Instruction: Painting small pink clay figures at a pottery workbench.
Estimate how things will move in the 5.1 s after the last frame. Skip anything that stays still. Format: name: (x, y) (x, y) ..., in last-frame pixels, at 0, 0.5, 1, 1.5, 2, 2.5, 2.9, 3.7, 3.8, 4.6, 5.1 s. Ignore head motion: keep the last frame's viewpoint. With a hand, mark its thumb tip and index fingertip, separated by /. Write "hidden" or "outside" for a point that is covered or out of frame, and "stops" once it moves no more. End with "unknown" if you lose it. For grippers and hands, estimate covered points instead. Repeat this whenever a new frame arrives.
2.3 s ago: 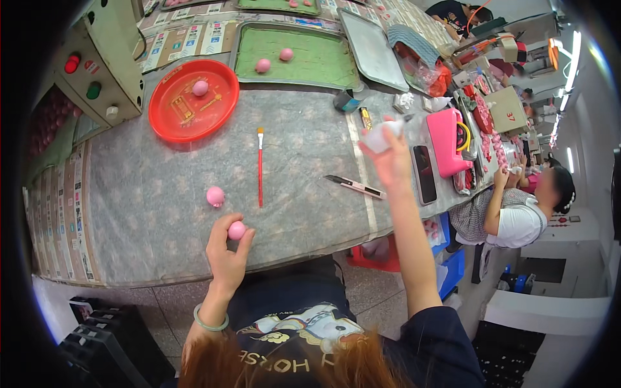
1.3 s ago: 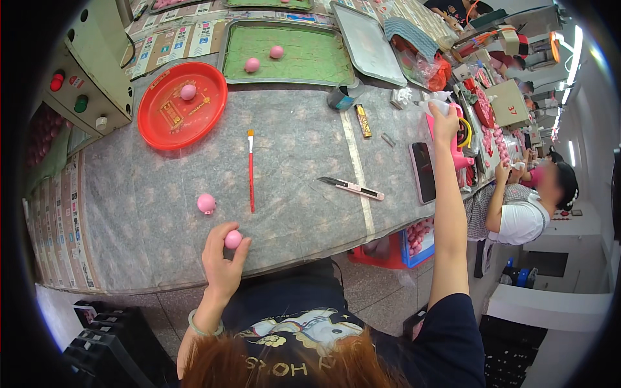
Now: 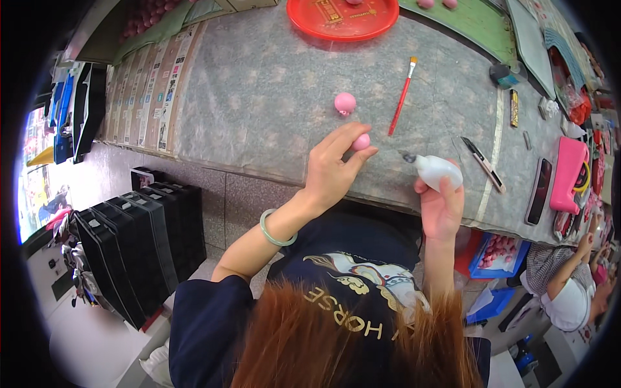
round pink clay figure: (361, 142) (366, 146) (366, 146) (366, 146) (364, 143) (379, 159) (403, 174) (404, 183) (404, 182) (395, 168) (380, 169)
translucent squeeze bottle: (437, 171) (427, 178) (424, 176) (418, 191) (435, 197) (461, 113) stops
left hand: (372, 151)/(366, 129) (375, 152)/(371, 132) (374, 151)/(371, 132) (374, 151)/(371, 132) (375, 152)/(371, 129) (381, 178)/(388, 139) (400, 182)/(407, 155) (401, 186)/(407, 168) (400, 185)/(407, 167) (394, 173)/(401, 160) (370, 161)/(382, 154)
right hand: (447, 179)/(446, 160) (431, 179)/(438, 168) (426, 179)/(435, 167) (407, 194)/(435, 179) (417, 200)/(446, 186) (454, 117)/(473, 108) (393, 187)/(414, 162) (397, 190)/(415, 174) (397, 189)/(414, 173) (393, 178)/(404, 166) (383, 180)/(391, 176)

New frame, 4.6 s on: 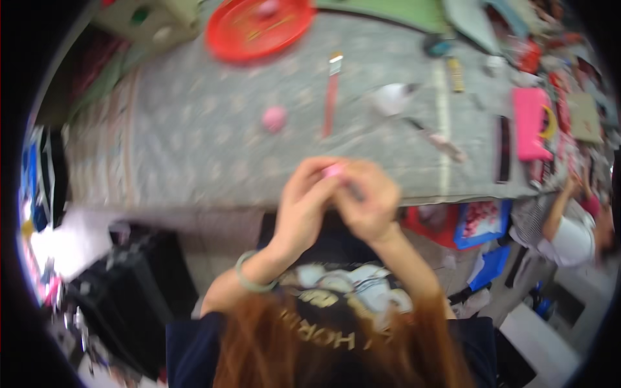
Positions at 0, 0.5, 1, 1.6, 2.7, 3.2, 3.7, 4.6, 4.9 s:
round pink clay figure: (335, 172) (322, 176) (321, 170) (319, 169) (345, 166) (343, 172) (348, 172) (345, 179) (345, 182)
left hand: (335, 176)/(340, 162) (311, 171)/(323, 160) (313, 167)/(322, 161) (312, 164)/(319, 155) (341, 171)/(343, 154) (341, 178)/(342, 161) (338, 173)/(347, 157) (342, 185)/(345, 168) (343, 187)/(345, 169)
right hand: (336, 182)/(342, 168) (327, 186)/(334, 180) (321, 180)/(326, 170) (322, 180)/(325, 169) (347, 173)/(349, 157) (346, 180)/(345, 165) (345, 184)/(350, 158) (345, 189)/(350, 170) (343, 190)/(350, 170)

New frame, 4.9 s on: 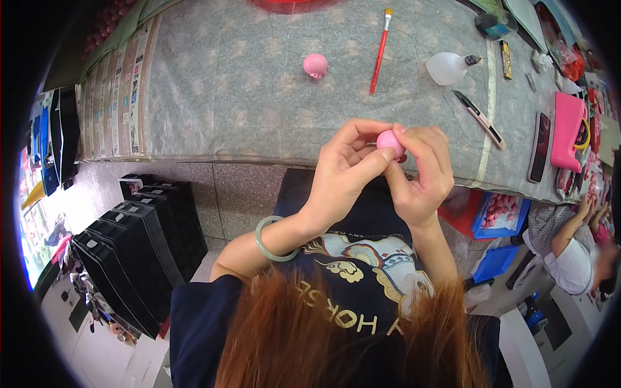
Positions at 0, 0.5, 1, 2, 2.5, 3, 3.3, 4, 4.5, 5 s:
round pink clay figure: (390, 144) (393, 141) (387, 148) (392, 134) (389, 146) (389, 149) (393, 138) (399, 152) (397, 155) (397, 148)
left hand: (388, 149)/(391, 129) (397, 159)/(394, 121) (390, 163)/(391, 133) (391, 157)/(389, 112) (392, 164)/(396, 117) (396, 164)/(397, 130) (397, 159)/(396, 118) (396, 159)/(408, 133) (397, 164)/(409, 136) (401, 169)/(400, 128)
right hand: (384, 153)/(399, 131) (387, 154)/(407, 130) (385, 159)/(402, 142) (414, 140)/(385, 137) (410, 137)/(382, 132) (414, 138)/(381, 132) (418, 141)/(393, 120) (388, 162)/(405, 133) (389, 163)/(407, 140) (388, 163)/(410, 133)

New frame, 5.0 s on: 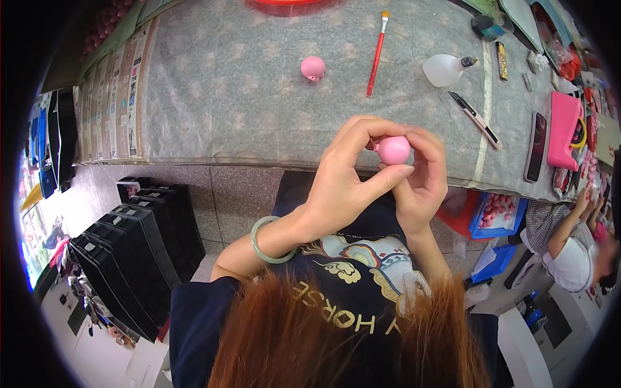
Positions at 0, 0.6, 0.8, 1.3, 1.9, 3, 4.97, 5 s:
round pink clay figure: (393, 150) (396, 162) (395, 155) (349, 95) outside hidden outside outside
round pink clay figure: (312, 68) (312, 68) (312, 68) (312, 68) (312, 68) (384, 158) (396, 142) (398, 141)
left hand: (397, 171)/(396, 130) (403, 181)/(403, 140) (404, 174)/(406, 140) (360, 104)/(364, 83) (304, 20)/(295, 3) (390, 177)/(389, 140) (381, 147)/(391, 116) (378, 142)/(391, 117)
right hand: (384, 165)/(406, 135) (377, 166)/(404, 144) (375, 165)/(406, 142) (378, 159)/(407, 133) (389, 142)/(398, 123) (404, 151)/(375, 137) (386, 164)/(410, 130) (383, 162)/(402, 132)

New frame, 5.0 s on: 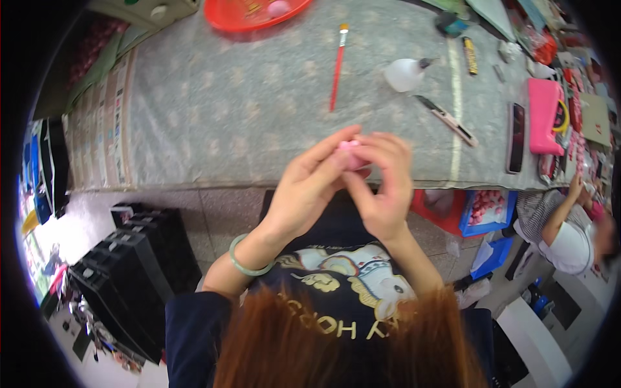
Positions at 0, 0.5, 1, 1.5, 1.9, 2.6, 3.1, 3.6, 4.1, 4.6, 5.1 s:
round pink clay figure: (352, 154) (303, 147) (306, 148) (328, 148) (333, 149) (338, 156) stops
small red and gray sandpaper piece: (499, 72) (499, 72) (499, 72) (517, 95) (372, 156) (349, 163) (348, 164) (350, 161) (355, 156) (348, 166) (348, 163)
left hand: (340, 156)/(354, 129) (286, 135)/(304, 136) (310, 153)/(309, 128) (341, 162)/(332, 131) (346, 163)/(338, 133) (349, 166)/(344, 143) stops
right hand: (349, 174)/(363, 144) (467, 122)/(480, 109) (489, 93)/(494, 82) (512, 96)/(514, 86) (388, 146)/(385, 135) (356, 149)/(360, 147) (360, 150)/(366, 147) (364, 144)/(369, 143) (360, 149)/(366, 148) (362, 146)/(365, 139) (361, 145)/(367, 142)

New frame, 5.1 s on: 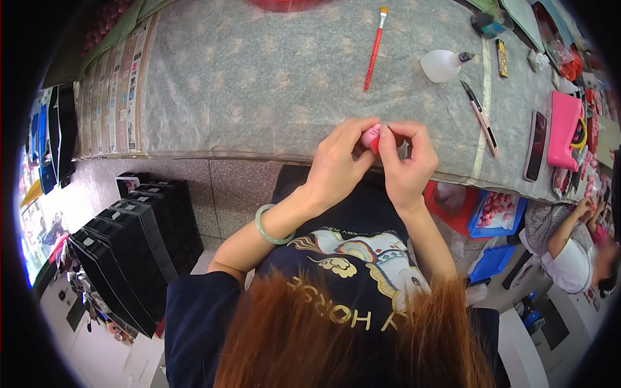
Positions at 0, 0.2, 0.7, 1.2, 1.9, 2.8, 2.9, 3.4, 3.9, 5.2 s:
pink and black utility knife: (481, 118) (481, 118) (472, 114) (405, 152) (401, 157) (406, 147) (413, 149) (409, 151) (407, 156) (402, 157)
small red and gray sandpaper piece: (376, 144) (464, 106) (483, 85) stops
left hand: (375, 150)/(373, 124) (375, 148)/(370, 121) (376, 147)/(372, 114) (381, 149)/(378, 115) (380, 151)/(376, 118) (377, 142)/(373, 109) (377, 145)/(375, 112) (382, 154)/(383, 120) (382, 156)/(381, 124) (381, 151)/(378, 126)
right hand: (387, 128)/(394, 126) (476, 101)/(478, 99) (469, 115)/(474, 104) (405, 157)/(399, 135) (394, 156)/(392, 138) (401, 150)/(399, 131) (408, 150)/(406, 134) (405, 150)/(403, 138) (403, 152)/(403, 143) (397, 154)/(392, 139)

